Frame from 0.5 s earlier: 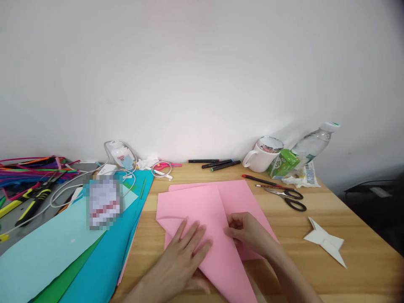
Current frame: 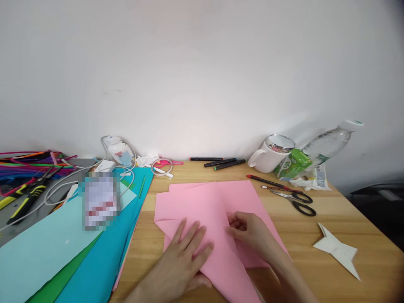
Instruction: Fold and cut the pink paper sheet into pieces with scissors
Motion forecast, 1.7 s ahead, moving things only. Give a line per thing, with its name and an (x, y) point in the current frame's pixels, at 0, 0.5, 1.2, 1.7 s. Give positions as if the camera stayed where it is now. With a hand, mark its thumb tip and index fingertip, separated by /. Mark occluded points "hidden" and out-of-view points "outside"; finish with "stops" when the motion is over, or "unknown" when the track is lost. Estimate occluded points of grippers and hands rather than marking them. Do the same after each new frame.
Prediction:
pink paper sheet: (205, 236) (206, 235) (211, 232) (213, 233)
left hand: (207, 289)/(214, 246) (208, 290)/(214, 246) (215, 281)/(221, 241) (212, 279)/(219, 240)
right hand: (228, 227)/(229, 231) (226, 220)/(232, 232) (234, 217)/(235, 222) (229, 224)/(225, 216)

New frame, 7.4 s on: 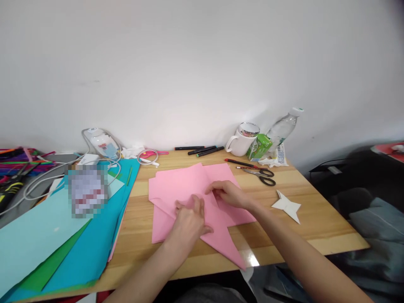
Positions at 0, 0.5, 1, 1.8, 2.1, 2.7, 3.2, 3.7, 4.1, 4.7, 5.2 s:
pink paper sheet: (198, 212) (197, 210) (239, 243) (215, 241) (213, 241) (222, 240) (227, 246) (225, 249) (225, 249) (227, 249) (227, 240)
left hand: (211, 229)/(202, 198) (192, 244)/(194, 198) (171, 210)/(166, 191) (156, 213)/(158, 222) (154, 217)/(156, 222) (149, 217)/(148, 222) (143, 223)/(142, 226) (141, 226)/(139, 228) (142, 226)/(141, 227) (144, 226)/(142, 227) (150, 223)/(149, 226)

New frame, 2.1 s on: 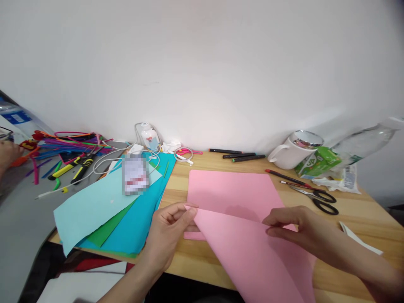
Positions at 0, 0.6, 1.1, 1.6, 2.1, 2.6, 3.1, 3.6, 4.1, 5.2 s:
pink paper sheet: (260, 254) (273, 256) (281, 265) (278, 268) (279, 268) (281, 269) (279, 259) (282, 247) (266, 233) (263, 235)
left hand: (199, 210)/(201, 216) (193, 209)/(189, 213) (188, 213)/(184, 215) (187, 216)/(182, 216) (187, 215)/(183, 216) (189, 216)/(185, 217) (195, 215)/(192, 217) (198, 204)/(195, 206) (195, 201)/(206, 200) (217, 206)/(223, 206)
right hand: (267, 229)/(266, 237) (266, 224)/(266, 227) (275, 231)/(273, 229) (277, 232)/(276, 231) (280, 233)/(277, 232) (280, 230)/(276, 231) (280, 225)/(280, 230) (267, 208)/(266, 210) (255, 198)/(251, 200) (236, 202)/(237, 204)

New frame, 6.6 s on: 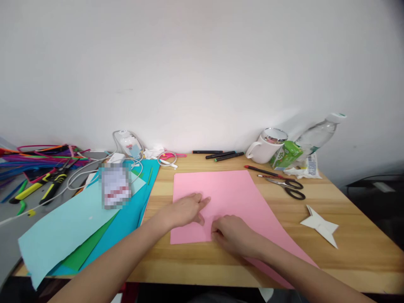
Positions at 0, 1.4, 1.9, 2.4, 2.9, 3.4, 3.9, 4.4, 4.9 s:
pink paper sheet: (243, 229) (244, 226) (229, 206) (227, 200) stops
left hand: (202, 223)/(210, 200) (209, 242)/(217, 200) (198, 218)/(201, 192) (195, 209)/(202, 192) (193, 210)/(205, 186) (197, 210)/(205, 187) (203, 212)/(204, 187) (217, 243)/(218, 205) (183, 224)/(180, 195)
right hand: (221, 234)/(218, 243) (225, 251)/(213, 233) (213, 224)/(203, 213) (200, 208)/(200, 217) (223, 223)/(222, 226) (246, 232)/(249, 239) (248, 210)/(247, 214) (215, 200)/(206, 191) (216, 200)/(206, 191)

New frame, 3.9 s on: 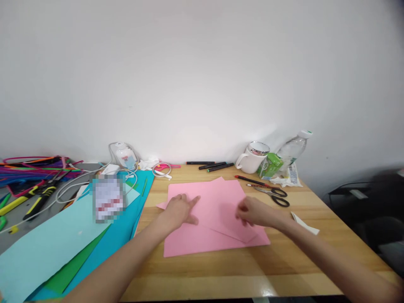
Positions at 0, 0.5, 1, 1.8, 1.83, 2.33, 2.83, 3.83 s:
pink paper sheet: (216, 210) (217, 208) (217, 210) (217, 210) (217, 210) (217, 210) (216, 209) (214, 226)
left hand: (197, 223)/(199, 197) (212, 253)/(212, 214) (177, 235)/(175, 206) (164, 216)/(175, 206) (165, 216)/(175, 206) (167, 212)/(174, 200) (158, 206)/(166, 195) (193, 197)/(197, 209)
right hand: (240, 219)/(239, 223) (209, 210)/(200, 201) (210, 210)/(200, 201) (203, 226)/(202, 210) (203, 225)/(202, 210) (204, 224)/(202, 210) (203, 224)/(202, 210) (227, 200)/(229, 210)

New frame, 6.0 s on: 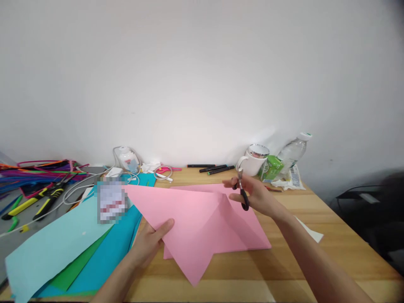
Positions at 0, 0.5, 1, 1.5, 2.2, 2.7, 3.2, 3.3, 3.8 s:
pink paper sheet: (197, 221) (204, 218) (206, 213) (200, 182) (197, 189) (190, 188) (191, 198) (191, 199) (189, 203)
black-handled scissors: (242, 190) (237, 181) (241, 173) (306, 177) (210, 245) (206, 245) (209, 245) (210, 247) (210, 250)
left hand: (174, 219)/(173, 210) (187, 237)/(189, 229) (191, 232)/(193, 231) (191, 205)/(192, 204) (199, 201)/(200, 195) (194, 203)/(197, 206) (201, 208)/(201, 213) (201, 210)/(202, 217) (200, 214)/(202, 228)
right hand: (230, 196)/(233, 186) (227, 190)/(230, 182) (231, 184)/(233, 174) (280, 176)/(292, 165) (193, 251)/(199, 243) (189, 255)/(196, 245) (195, 257)/(199, 249) (198, 257)/(199, 249) (197, 261)/(196, 253)

